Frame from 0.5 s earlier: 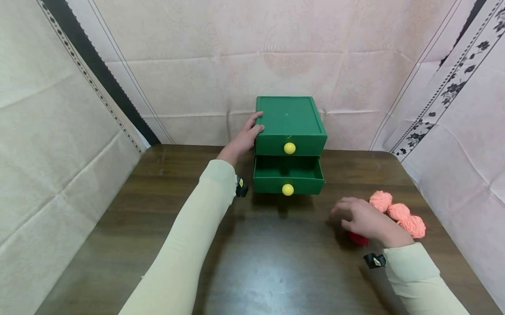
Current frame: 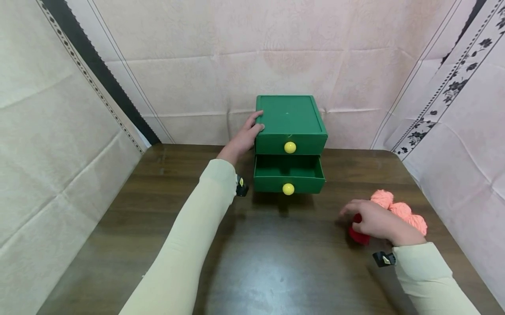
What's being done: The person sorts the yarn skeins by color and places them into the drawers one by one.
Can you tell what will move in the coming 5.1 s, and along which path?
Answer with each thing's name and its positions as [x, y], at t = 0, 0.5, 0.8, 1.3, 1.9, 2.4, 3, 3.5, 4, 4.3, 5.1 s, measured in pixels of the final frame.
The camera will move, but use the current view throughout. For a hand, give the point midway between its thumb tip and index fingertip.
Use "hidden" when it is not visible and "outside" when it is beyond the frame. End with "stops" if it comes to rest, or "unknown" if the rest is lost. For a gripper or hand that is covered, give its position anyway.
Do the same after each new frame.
red yarn skein: [360, 232] [359, 231] [360, 231] [357, 231] [349, 226] [347, 223] [345, 221] [343, 218] [340, 212] [336, 204] [334, 184]
right hand: [344, 222] [351, 229] [354, 231] [356, 231] [346, 228] [344, 223] [341, 222] [341, 219] [337, 213] [332, 207] [332, 187]

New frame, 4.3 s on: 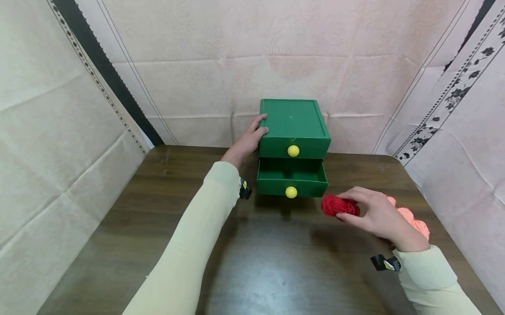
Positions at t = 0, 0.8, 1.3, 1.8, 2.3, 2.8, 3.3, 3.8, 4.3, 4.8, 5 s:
red yarn skein: [340, 207] [338, 187] [335, 180] [329, 174] [323, 170] [319, 168] [315, 167] [313, 167] [304, 179] stops
right hand: [335, 210] [335, 190] [333, 182] [325, 177] [319, 172] [316, 169] [313, 168] [311, 169] [310, 169] [316, 171] [319, 171]

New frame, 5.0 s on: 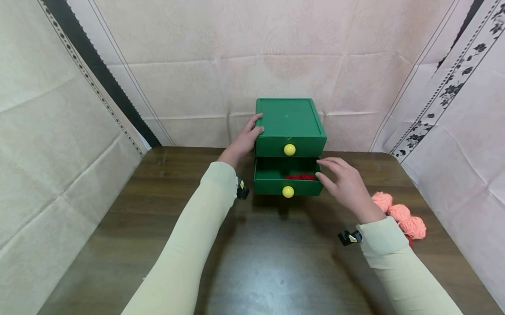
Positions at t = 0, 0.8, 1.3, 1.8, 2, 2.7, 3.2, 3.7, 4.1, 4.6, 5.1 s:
right hand: [315, 169] [323, 172] [327, 176] [330, 179] [332, 180] [338, 183] [342, 185] [343, 187] [349, 190] [358, 198] [366, 210]

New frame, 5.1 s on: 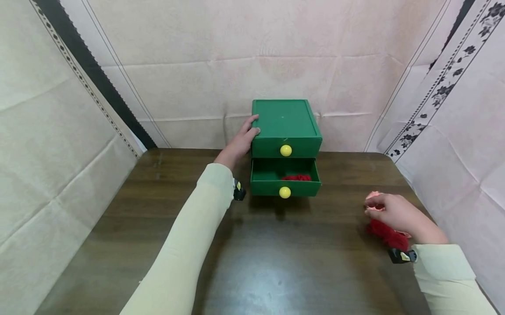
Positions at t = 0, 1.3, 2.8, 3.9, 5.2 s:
red yarn skein: [389, 235] [389, 235] [375, 227] [365, 203] [349, 183]
right hand: [363, 209] [379, 225] [373, 229] [358, 202] [342, 183]

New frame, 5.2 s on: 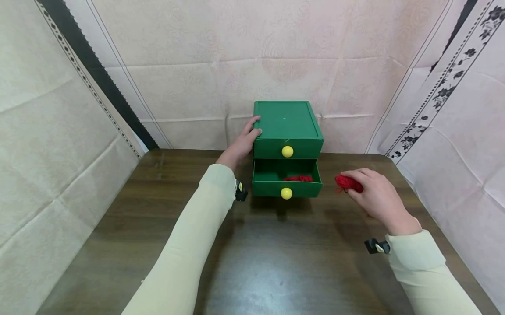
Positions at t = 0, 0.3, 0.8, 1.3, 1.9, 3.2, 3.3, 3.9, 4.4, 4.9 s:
red yarn skein: [351, 184] [348, 180] [341, 176] [336, 172] [327, 170] [304, 167] [302, 167] [280, 164] stops
right hand: [343, 184] [340, 181] [333, 175] [328, 171] [320, 170] [298, 168] [297, 168] [296, 170] [293, 182] [284, 192]

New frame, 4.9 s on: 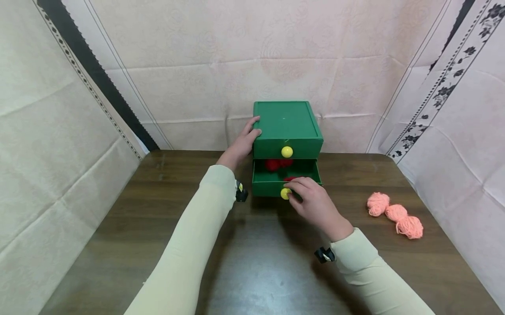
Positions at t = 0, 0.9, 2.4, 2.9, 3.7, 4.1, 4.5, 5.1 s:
green drawer with yellow knob: [286, 180] [286, 181] [285, 173] [285, 170] [285, 168] stops
right hand: [284, 192] [280, 196] [281, 183] [280, 179] [280, 173] [280, 170] stops

